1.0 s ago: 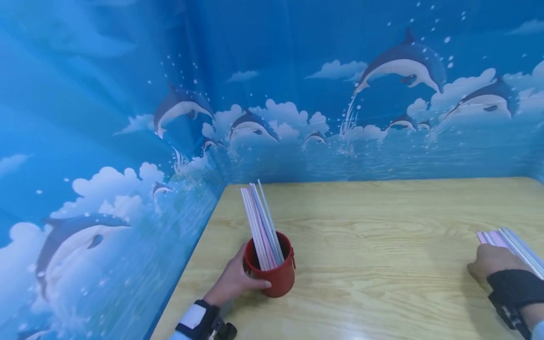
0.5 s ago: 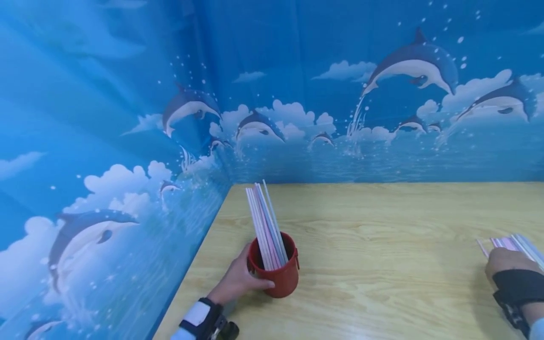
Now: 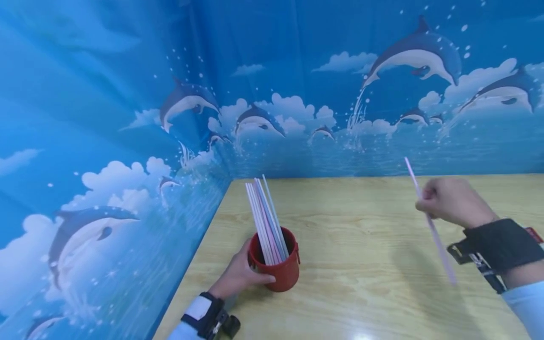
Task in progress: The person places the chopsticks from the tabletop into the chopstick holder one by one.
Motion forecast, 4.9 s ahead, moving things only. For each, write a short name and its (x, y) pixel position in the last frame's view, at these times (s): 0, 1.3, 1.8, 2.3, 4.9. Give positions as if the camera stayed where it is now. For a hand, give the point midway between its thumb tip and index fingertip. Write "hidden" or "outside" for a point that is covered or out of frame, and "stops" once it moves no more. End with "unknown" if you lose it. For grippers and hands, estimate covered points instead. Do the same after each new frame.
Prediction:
pink straw: (430, 222) (283, 220) (283, 220) (283, 220) hidden
pink straw: hidden hidden (499, 242) (459, 243) (280, 219)

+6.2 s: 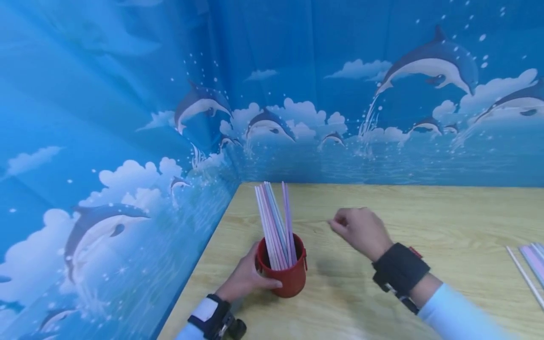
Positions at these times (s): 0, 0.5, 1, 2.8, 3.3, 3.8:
pale pink straw: (524, 276) (500, 257) (484, 245) (290, 223) stops
blue straw: hidden hidden hidden (524, 274) (434, 223) (355, 179)

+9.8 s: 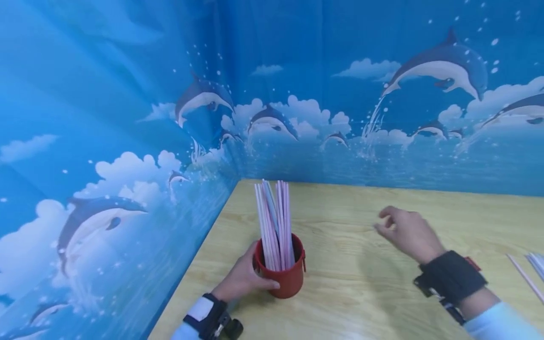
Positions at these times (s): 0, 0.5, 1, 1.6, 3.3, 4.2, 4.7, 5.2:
pink straw: (526, 278) (501, 268) (481, 259) (295, 223) (290, 224) stops
light blue straw: hidden hidden hidden hidden (486, 239) (295, 224) stops
purple straw: hidden hidden hidden hidden hidden (520, 270) (480, 249) (448, 231)

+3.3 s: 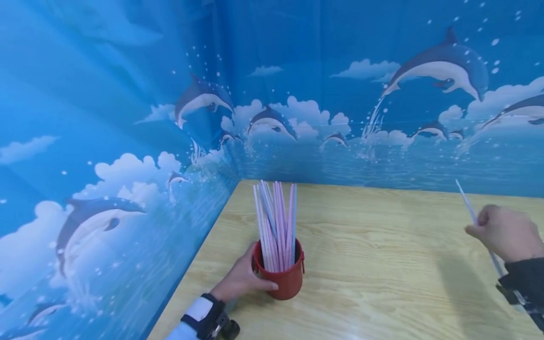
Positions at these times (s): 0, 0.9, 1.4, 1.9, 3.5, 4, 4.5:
light blue straw: (486, 241) (294, 225) stops
purple straw: hidden (519, 272) (480, 251) (447, 233) hidden hidden hidden
white straw: hidden hidden hidden hidden (542, 265) (505, 253) (478, 244)
right hand: (462, 222) (298, 235) unknown

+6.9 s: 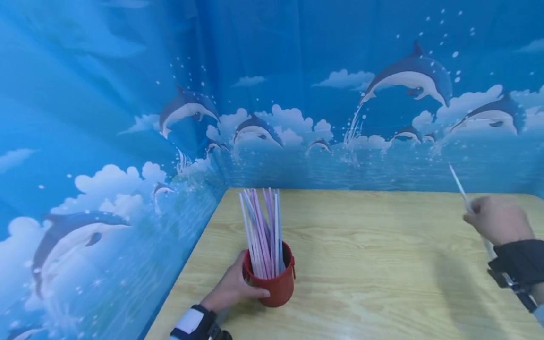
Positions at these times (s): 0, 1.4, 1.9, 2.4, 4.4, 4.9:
white striped straw: (478, 222) (283, 229) (283, 229) (283, 229) hidden hidden
pale teal straw: hidden (498, 248) (474, 230) (456, 217) (285, 230) (285, 230)

